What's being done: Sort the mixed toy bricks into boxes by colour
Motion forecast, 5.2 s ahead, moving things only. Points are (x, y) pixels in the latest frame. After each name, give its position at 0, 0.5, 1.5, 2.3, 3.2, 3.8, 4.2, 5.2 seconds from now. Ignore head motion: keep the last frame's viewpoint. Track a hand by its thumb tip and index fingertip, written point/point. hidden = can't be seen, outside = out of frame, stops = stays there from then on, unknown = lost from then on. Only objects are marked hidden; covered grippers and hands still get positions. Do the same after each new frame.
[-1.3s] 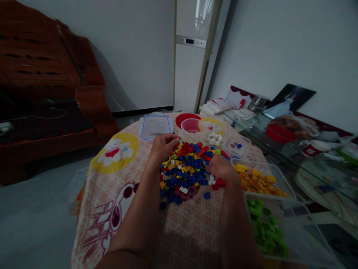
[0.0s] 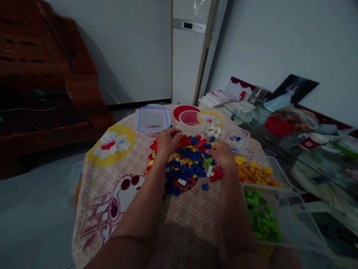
small blue toy brick: hidden hidden hidden hidden hidden (189, 149) (204, 138) hidden
left hand: (180, 135)/(181, 134) (184, 141)/(187, 138) (185, 141)/(187, 139) (185, 141)/(187, 139) (185, 141)/(187, 138) (182, 140)/(186, 138) stops
right hand: (207, 152)/(208, 156) (207, 152)/(209, 152) (212, 140)/(209, 138) (200, 150)/(198, 147) (200, 142)/(197, 141) (189, 153)/(186, 150) (200, 142)/(199, 138) (185, 159)/(184, 154)

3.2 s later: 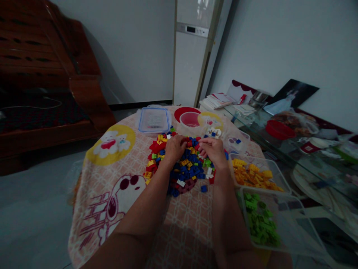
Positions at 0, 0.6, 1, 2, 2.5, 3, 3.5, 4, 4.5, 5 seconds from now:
small blue toy brick: hidden (189, 151) (204, 139) hidden hidden hidden hidden hidden hidden hidden
small blue toy brick: hidden hidden hidden (184, 154) (187, 153) (213, 143) hidden hidden hidden hidden
small blue toy brick: hidden hidden hidden hidden hidden hidden hidden (189, 158) (189, 157) (213, 140)
right hand: (200, 144)/(197, 143) (189, 154)/(185, 152) (200, 144)/(199, 140) (185, 160)/(184, 156) (185, 154)/(186, 156) (211, 144)/(212, 141) (205, 146)/(204, 146) (189, 162)/(188, 160) (188, 162)/(189, 160) (211, 139)/(216, 137)

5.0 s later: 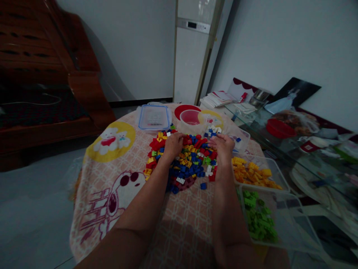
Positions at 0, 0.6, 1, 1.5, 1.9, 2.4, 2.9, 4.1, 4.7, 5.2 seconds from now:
right hand: (211, 137)/(216, 135) (212, 149)/(209, 148) (211, 157)/(209, 152) (211, 150)/(210, 145) (216, 138)/(220, 131) (208, 147)/(207, 143) (210, 145)/(209, 141) (199, 141)/(195, 137) (192, 145)/(186, 139) (194, 147)/(188, 143)

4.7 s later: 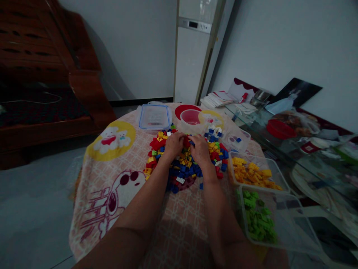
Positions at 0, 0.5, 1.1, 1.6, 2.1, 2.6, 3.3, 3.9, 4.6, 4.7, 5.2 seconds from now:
small blue toy brick: (191, 143) (192, 144) (201, 139) (213, 136) hidden hidden hidden hidden hidden hidden hidden
small blue toy brick: hidden hidden hidden hidden hidden (204, 147) (206, 145) (213, 138) hidden hidden hidden
small blue toy brick: hidden hidden hidden hidden hidden hidden hidden hidden (201, 145) (201, 145) (212, 138)
right hand: (193, 145)/(186, 138) (194, 147)/(188, 142) (202, 138)/(201, 136) (215, 137)/(215, 134) (207, 140)/(205, 140) (205, 148)/(205, 148) (207, 148)/(208, 146) (218, 138)/(220, 130) (202, 149)/(198, 146) (202, 149)/(199, 145) (214, 138)/(217, 132)

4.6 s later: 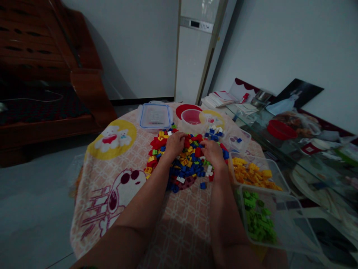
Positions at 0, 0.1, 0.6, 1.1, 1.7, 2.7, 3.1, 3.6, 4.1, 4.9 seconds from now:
small blue toy brick: (202, 145) (202, 145) (213, 138) hidden hidden hidden hidden hidden hidden hidden
small blue toy brick: hidden hidden hidden (198, 153) (196, 144) (211, 137) hidden hidden hidden hidden
small blue toy brick: hidden hidden hidden hidden hidden hidden hidden (197, 154) (203, 148) (204, 146)
left hand: (183, 138)/(188, 136) (183, 138)/(188, 136) (182, 138)/(188, 136) (182, 138)/(187, 136) (182, 138)/(188, 137) (183, 138)/(188, 137) (182, 138)/(188, 137) (183, 139)/(188, 137) (184, 139)/(188, 137) (191, 138)/(192, 138)
right hand: (203, 149)/(198, 145) (203, 149)/(199, 145) (215, 138)/(218, 132) (197, 148)/(200, 153) (196, 143)/(193, 142) (216, 136)/(217, 132) (195, 156)/(197, 158) (195, 157)/(197, 157) (203, 152)/(202, 148) (204, 148)/(204, 145)

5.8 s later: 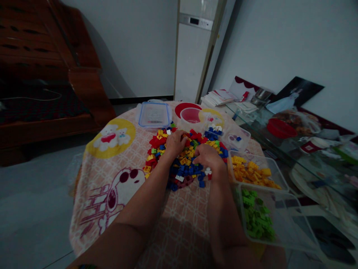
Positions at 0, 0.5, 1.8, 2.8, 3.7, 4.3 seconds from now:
left hand: (185, 138)/(187, 135) (185, 138)/(187, 135) (185, 138)/(188, 135) (196, 140)/(198, 139) (190, 137)/(190, 134) (190, 139)/(191, 136)
right hand: (195, 163)/(196, 161) (205, 151)/(203, 154) (208, 158)/(208, 158) (205, 145)/(203, 142) stops

